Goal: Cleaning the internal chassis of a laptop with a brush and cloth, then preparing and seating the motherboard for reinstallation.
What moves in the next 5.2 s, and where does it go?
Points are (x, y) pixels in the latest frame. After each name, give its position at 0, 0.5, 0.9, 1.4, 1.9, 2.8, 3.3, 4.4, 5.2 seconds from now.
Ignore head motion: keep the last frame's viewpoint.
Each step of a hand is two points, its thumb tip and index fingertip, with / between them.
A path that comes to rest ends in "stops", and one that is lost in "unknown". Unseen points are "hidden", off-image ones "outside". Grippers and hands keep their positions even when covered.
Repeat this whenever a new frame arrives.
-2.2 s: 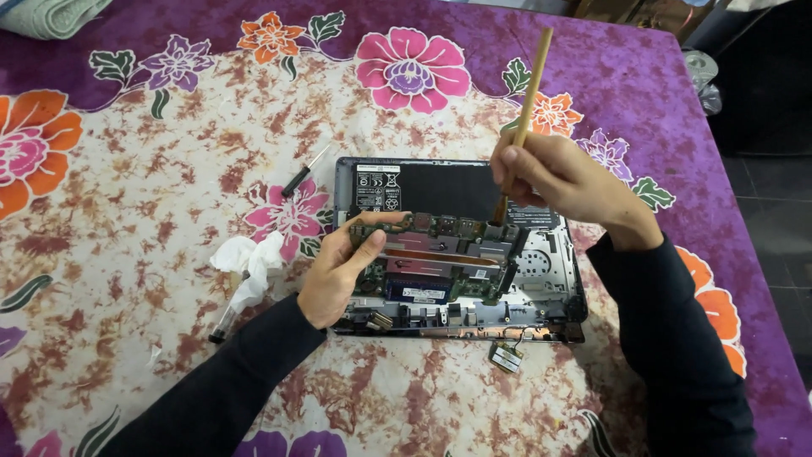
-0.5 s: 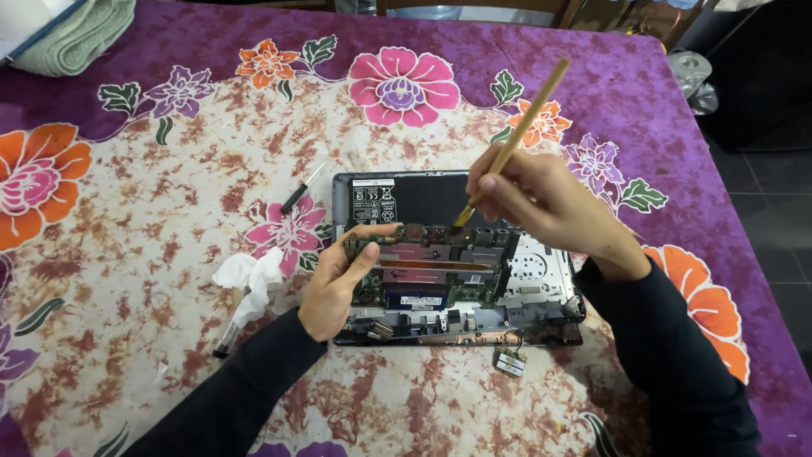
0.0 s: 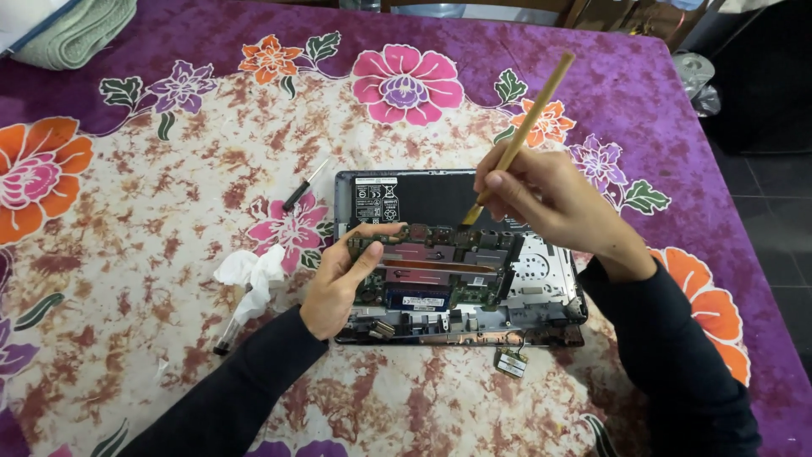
wooden-handled brush: (515, 143) (513, 141) (509, 143) (485, 138) (475, 136) (567, 190) (572, 216) (578, 227) (570, 217)
right hand: (489, 176)/(470, 188) (488, 172)/(471, 183) (478, 174)/(457, 185) (460, 174)/(445, 187) (447, 172)/(433, 184) (517, 218)/(513, 214) (515, 230)/(522, 234) (521, 235)/(523, 243) (528, 236)/(538, 259)

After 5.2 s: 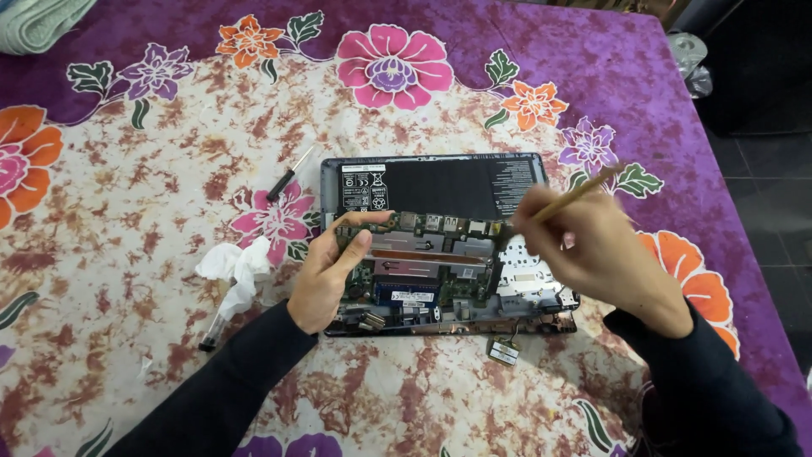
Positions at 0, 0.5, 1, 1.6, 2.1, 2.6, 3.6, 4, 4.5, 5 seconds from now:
wooden-handled brush: (561, 203) (564, 198) (562, 216) (544, 229) (548, 228) (531, 230) (509, 220) (489, 202) (473, 221) (473, 220)
right hand: (518, 224)/(528, 246) (518, 221)/(525, 234) (498, 232)/(494, 234) (491, 231)/(486, 226) (489, 230)/(476, 227) (471, 234)/(466, 227) (445, 226)/(440, 228) (433, 217)/(430, 227) (426, 227)/(425, 237) (432, 235)/(428, 244)

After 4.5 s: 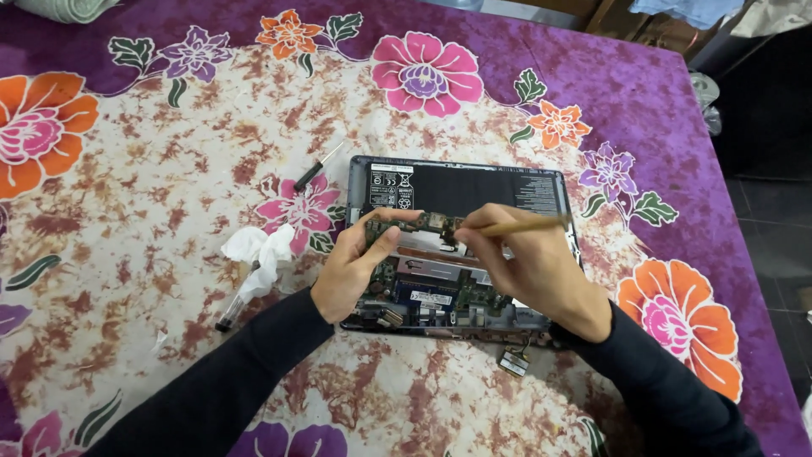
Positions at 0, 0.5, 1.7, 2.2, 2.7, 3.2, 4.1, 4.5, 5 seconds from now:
wooden-handled brush: (507, 228) (506, 228) (511, 232) (533, 223) (537, 223) (546, 224) (530, 229) (532, 229) (539, 226)
right hand: (461, 230)/(458, 240) (463, 239)/(458, 247) (471, 247)/(475, 263) (489, 230)/(483, 238) (495, 233)/(489, 244) (494, 230)/(486, 237) (508, 241)/(517, 257) (507, 242)/(512, 254) (513, 242)/(519, 254)

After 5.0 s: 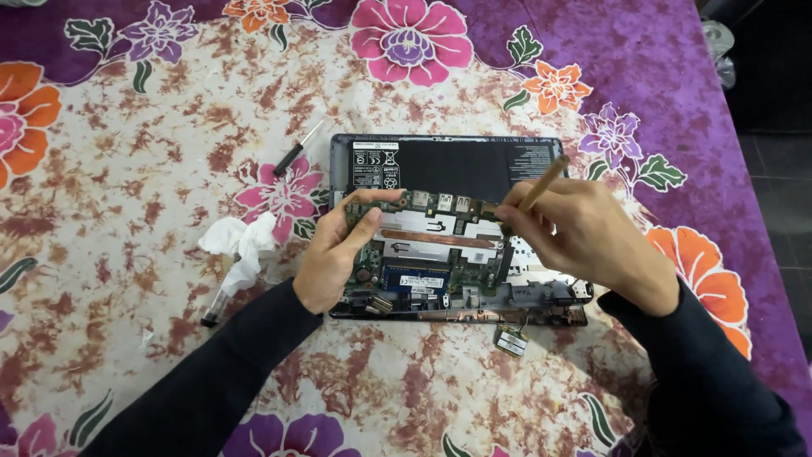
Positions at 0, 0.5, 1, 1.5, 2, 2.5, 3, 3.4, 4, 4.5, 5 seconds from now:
wooden-handled brush: (530, 198) (549, 199) (553, 197) (545, 218) (515, 247) (564, 237) (585, 241) (572, 261) (557, 254) (548, 257) (563, 268)
right hand: (503, 217)/(510, 229) (507, 220)/(508, 233) (510, 224)/(524, 234) (501, 244)/(494, 244) (469, 263)/(467, 270) (518, 253)/(507, 254) (529, 244)/(518, 243) (527, 255)/(514, 262) (519, 269)/(515, 278) (519, 276)/(513, 285) (519, 272)/(508, 276)

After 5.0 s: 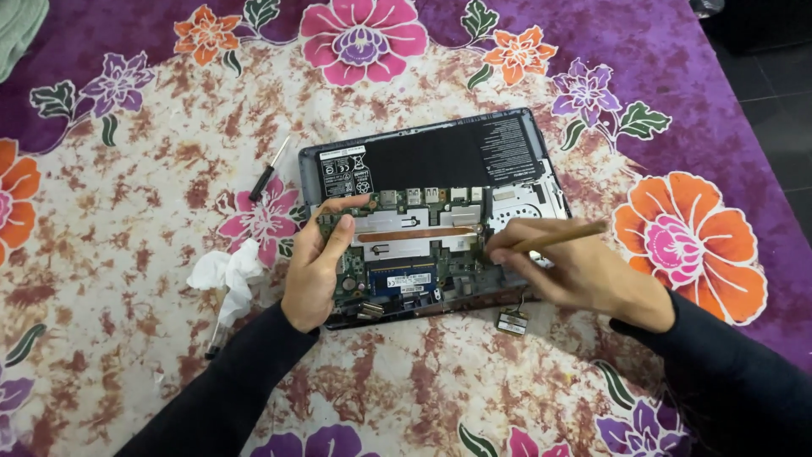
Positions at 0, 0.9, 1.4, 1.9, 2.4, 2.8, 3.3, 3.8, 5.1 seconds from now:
wooden-handled brush: (542, 241) (483, 253) (503, 248) (434, 262) (411, 263) (480, 229) (515, 212) hidden (444, 205)
laptop motherboard: (405, 244) (397, 245) (390, 246) (385, 250) (378, 254) (389, 248) (395, 241) (434, 278) (394, 247)
left hand: (348, 212)/(369, 193) (349, 221)/(368, 205) (345, 218)/(365, 199) (344, 221)/(365, 202) (341, 213)/(360, 191) (347, 220)/(364, 203) (377, 268)/(378, 247) (432, 349)/(446, 336) (368, 240)/(368, 215)
right hand: (500, 254)/(490, 259) (450, 273)/(443, 285) (447, 266)/(433, 272) (383, 280)/(375, 280) (356, 278)/(343, 281) (411, 252)/(394, 250) (479, 202)/(466, 197) (491, 245)/(483, 247) (419, 200)/(403, 185)

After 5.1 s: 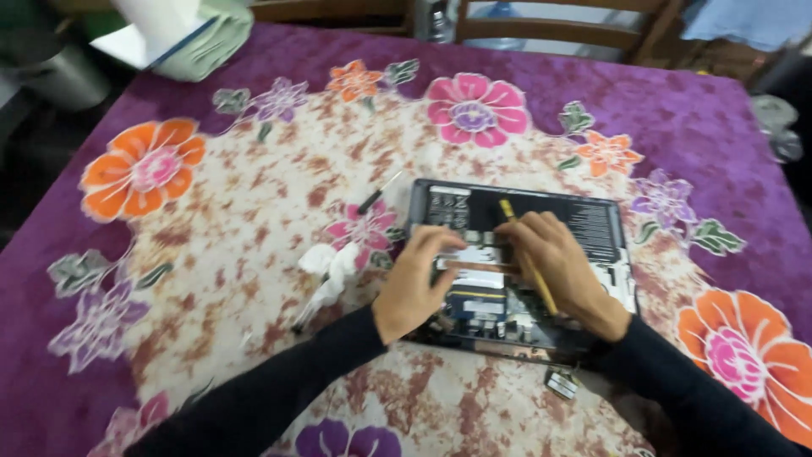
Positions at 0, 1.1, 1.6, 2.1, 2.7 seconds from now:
wooden-handled brush: (528, 258) (367, 285) (379, 250) stops
left hand: (455, 269)/(463, 248) (390, 363)/(418, 312) (437, 351)/(448, 272) (433, 314)/(437, 314) (452, 281)/(468, 267)
right hand: (507, 248)/(496, 232) (387, 246)/(387, 246) (536, 327)/(511, 240) (546, 340)/(528, 250) (538, 304)/(535, 260)

